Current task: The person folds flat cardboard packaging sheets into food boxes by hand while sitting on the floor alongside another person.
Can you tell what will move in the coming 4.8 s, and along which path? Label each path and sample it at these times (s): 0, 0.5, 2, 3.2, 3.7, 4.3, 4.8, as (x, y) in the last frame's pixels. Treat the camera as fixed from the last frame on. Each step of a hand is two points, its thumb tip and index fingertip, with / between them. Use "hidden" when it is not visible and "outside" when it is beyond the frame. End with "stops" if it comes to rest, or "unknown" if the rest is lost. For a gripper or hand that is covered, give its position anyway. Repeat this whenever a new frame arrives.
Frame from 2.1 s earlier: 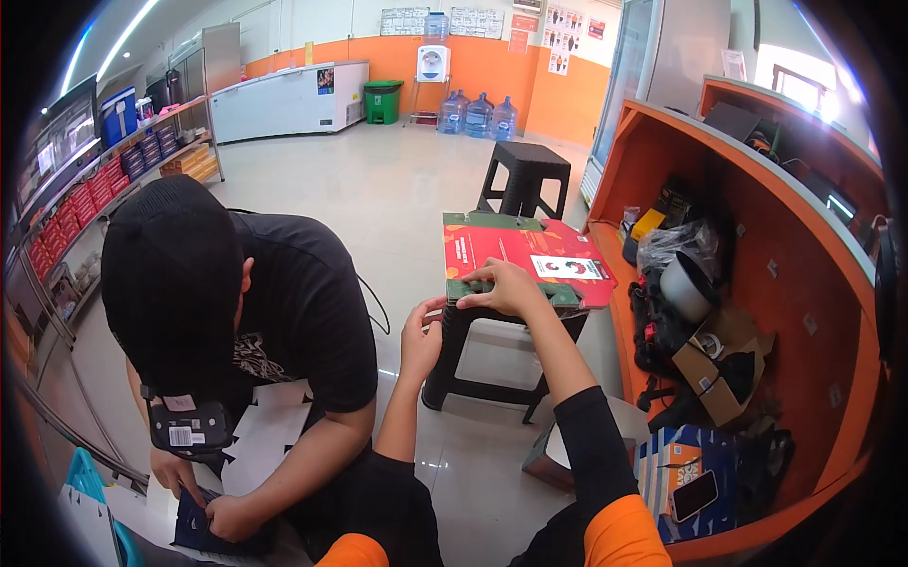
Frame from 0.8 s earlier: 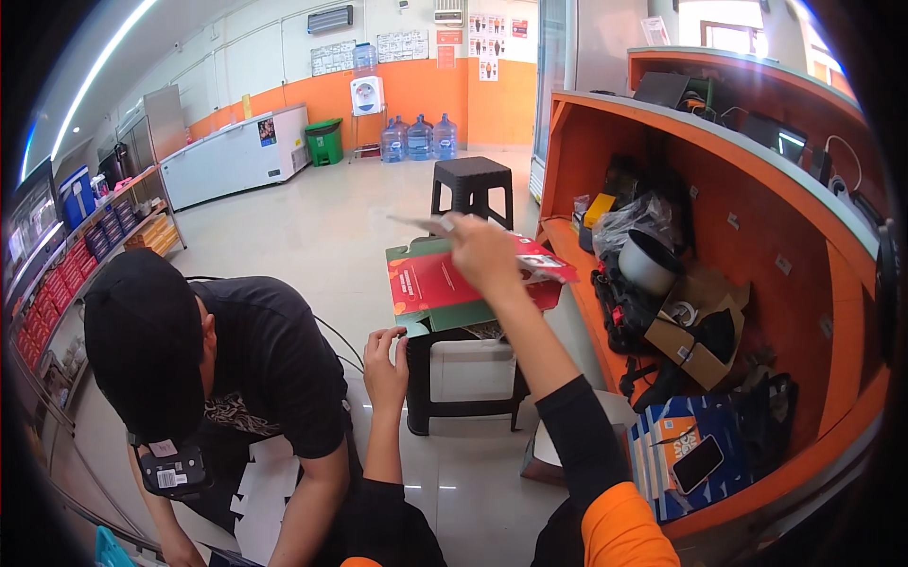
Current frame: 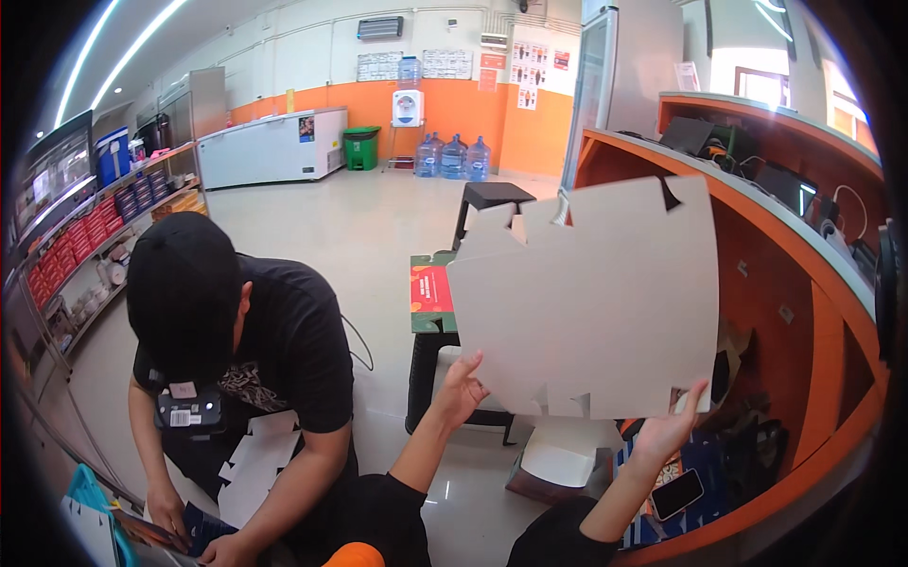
stack of red, green and white box blanks: (589, 301) (524, 390) (465, 509) (427, 510) (397, 514) (384, 490) (536, 522)
left hand: (476, 350)/(484, 337) (422, 411)/(422, 390) (387, 504)/(385, 498) (365, 503)/(364, 501) (366, 503)/(364, 500) (365, 508)/(363, 504) (467, 523)/(464, 522)
right hand: (710, 381)/(700, 363) (628, 433)/(632, 413) (532, 506)/(533, 507) (480, 510)/(486, 529) (410, 546)/(417, 563) (395, 551)/(416, 562) (619, 525)/(616, 518)

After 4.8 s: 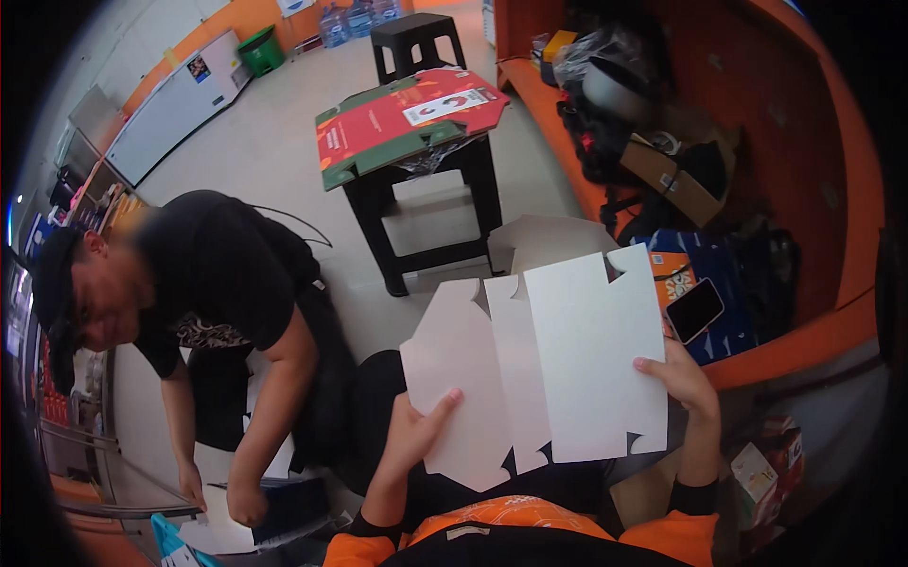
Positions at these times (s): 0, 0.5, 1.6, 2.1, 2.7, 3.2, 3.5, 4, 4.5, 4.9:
stack of red, green and white box blanks: (536, 369) (535, 377) (558, 376) (548, 326) (464, 186) (432, 223) (473, 257) (475, 236) (462, 228) (450, 262)
left hand: (456, 391)/(455, 387) (474, 391)/(471, 386) (482, 366)/(465, 357) (380, 342)/(437, 325) (425, 282)/(437, 267) (374, 296)/(386, 281) (409, 305)/(417, 304) (415, 303)/(416, 289) (401, 302)/(385, 280) (443, 320)/(402, 292)
right hand: (636, 360)/(630, 348) (624, 361)/(639, 344) (635, 366)/(623, 362) (617, 369)/(599, 358) (540, 278)/(519, 258) (600, 275)/(558, 252) (548, 297)/(548, 275) (537, 288)/(547, 270) (498, 306)/(503, 297) (494, 315)/(504, 298)

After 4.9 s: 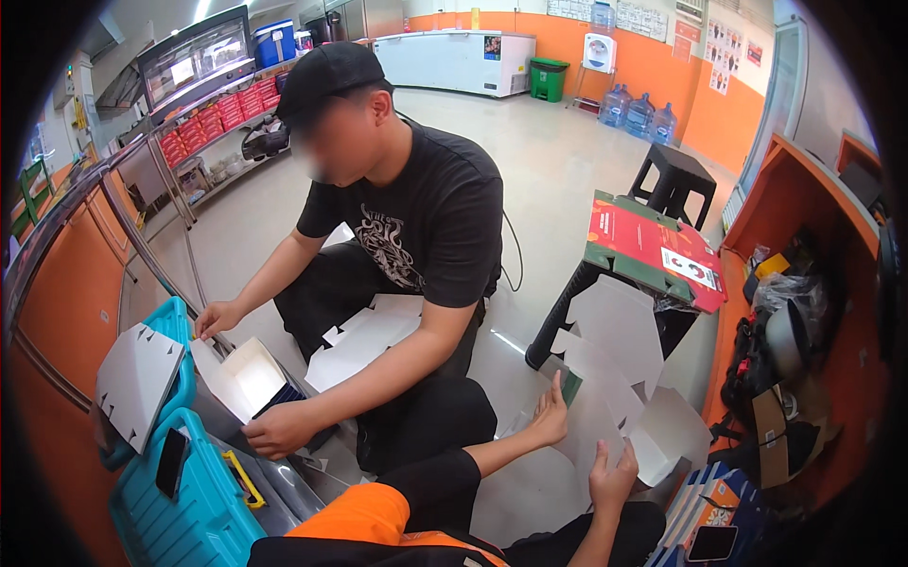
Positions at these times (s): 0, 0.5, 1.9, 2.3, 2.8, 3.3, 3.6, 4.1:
stack of red, green and white box blanks: (607, 380) (620, 406) (631, 403) (658, 414) (615, 394) (623, 407) (578, 465) (566, 473)
left hand: (558, 412)/(553, 369) (563, 388)/(566, 398) (579, 435)/(579, 430) (595, 471)/(608, 453) (553, 391)/(553, 398) (538, 416)/(543, 389) (534, 427)/(527, 418) (524, 438)/(490, 430)
right hand: (608, 440)/(622, 434) (651, 469)/(663, 453) (636, 434)/(642, 431) (631, 434)/(642, 429) (683, 451)/(673, 429) (695, 463)/(707, 451) (635, 489)/(642, 482) (624, 485)/(625, 492)

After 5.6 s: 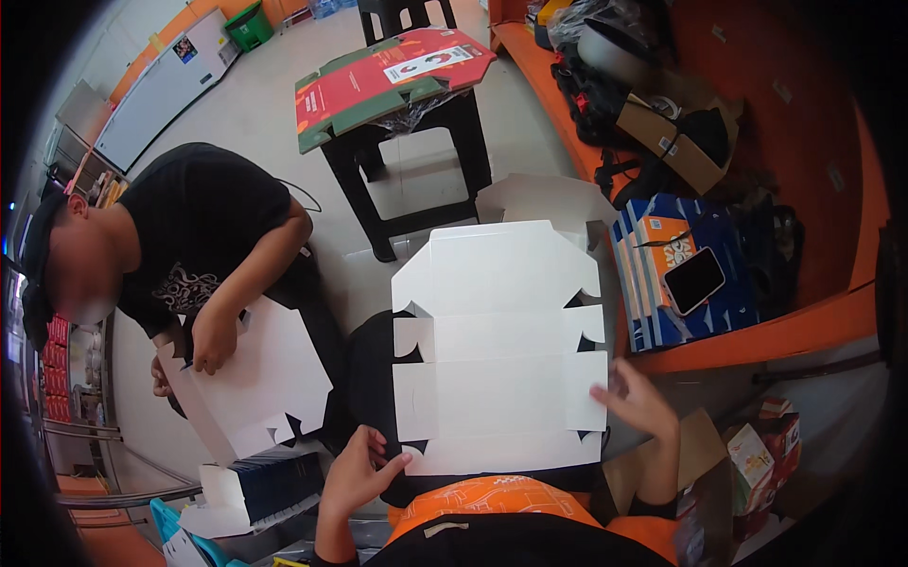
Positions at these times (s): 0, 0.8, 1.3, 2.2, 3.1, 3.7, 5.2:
stack of red, green and white box blanks: (498, 352) (496, 341) (496, 335) (482, 297) (477, 330) (336, 14) (337, 92)
left hand: (411, 458)/(383, 446) (431, 442)/(421, 440) (436, 444)/(419, 443) (442, 407)/(447, 419) (427, 436)/(410, 443) (308, 155)/(311, 166) (355, 154)/(359, 147)
right hand: (587, 392)/(599, 381) (563, 422)/(576, 408) (561, 430)/(570, 431) (539, 404)/(541, 418) (567, 411)/(567, 422) (526, 128)/(516, 141) (480, 100)/(516, 83)

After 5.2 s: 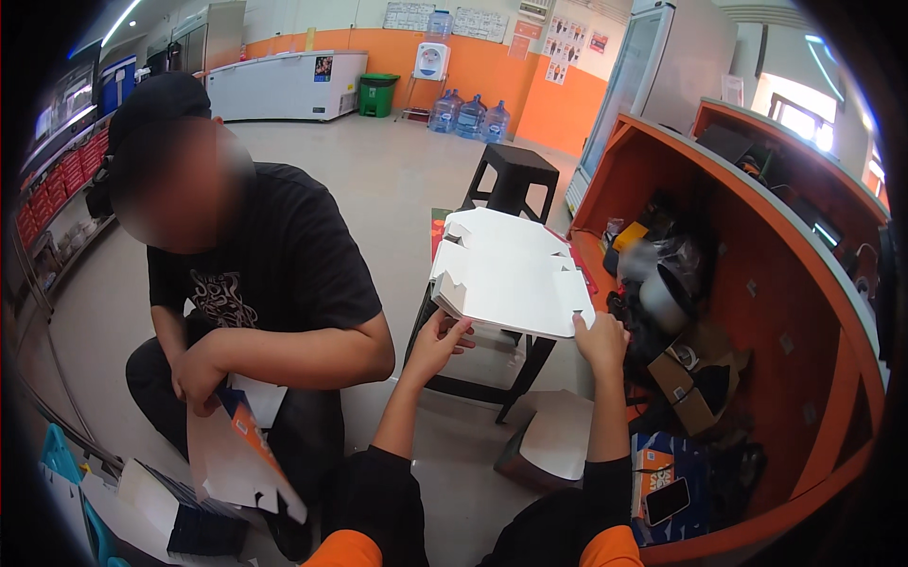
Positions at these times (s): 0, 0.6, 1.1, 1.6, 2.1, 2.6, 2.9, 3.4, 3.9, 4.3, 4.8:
stack of red, green and white box blanks: (511, 272) (512, 269) (587, 290) stops
single red, green and white box blank: hidden (514, 264) (550, 245) (543, 308) (543, 390) (591, 412) (583, 396) (513, 395) (556, 387) (546, 374) (553, 373)
left hand: (469, 317)/(466, 308) (471, 310)/(472, 308) (474, 307)/(497, 332) (570, 408)/(533, 331) (566, 431)/(540, 377) (592, 482)/(587, 403) (588, 451)/(580, 388) (585, 446)/(564, 391) (572, 432)/(567, 381) (584, 442)/(585, 407) (568, 432)/(570, 398)
right hand: (577, 321)/(604, 317) (571, 309)/(582, 293) (632, 288)/(631, 274) (658, 447)/(673, 412) (618, 509)/(613, 498) (687, 550)/(693, 513) (693, 516)/(683, 484) (678, 434)/(684, 411) (639, 492)/(638, 480) (608, 473)/(618, 463) (585, 453)/(598, 438)

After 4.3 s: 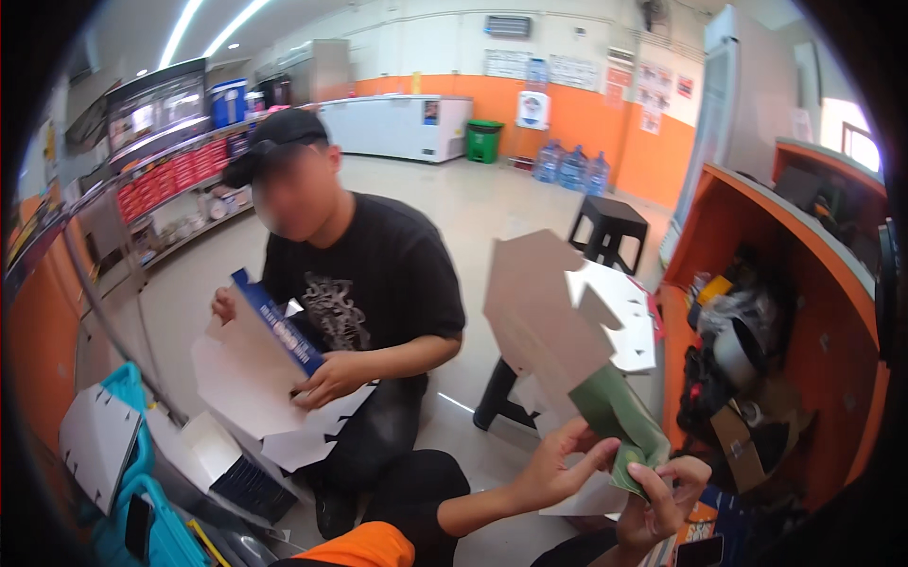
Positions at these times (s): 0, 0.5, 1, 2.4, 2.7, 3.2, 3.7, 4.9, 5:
single red, green and white box blank: (585, 380) (593, 383) (574, 369) (591, 445) (589, 449) (582, 445) (579, 444) (683, 397) (673, 374)
left hand: (610, 445)/(617, 416) (602, 439)/(608, 410) (582, 435)/(597, 417) (571, 458)/(580, 456) (570, 463)/(580, 464) (568, 463)/(575, 466) (571, 432)/(586, 407) (561, 405)/(548, 361) (550, 399)/(530, 343)
right hand: (627, 477)/(635, 465) (612, 459)/(621, 441) (590, 462)/(604, 416) (598, 447)/(610, 440) (591, 456)/(599, 451) (580, 459)/(589, 450) (586, 450)/(590, 441) (677, 489)/(704, 458) (669, 477)/(701, 438)

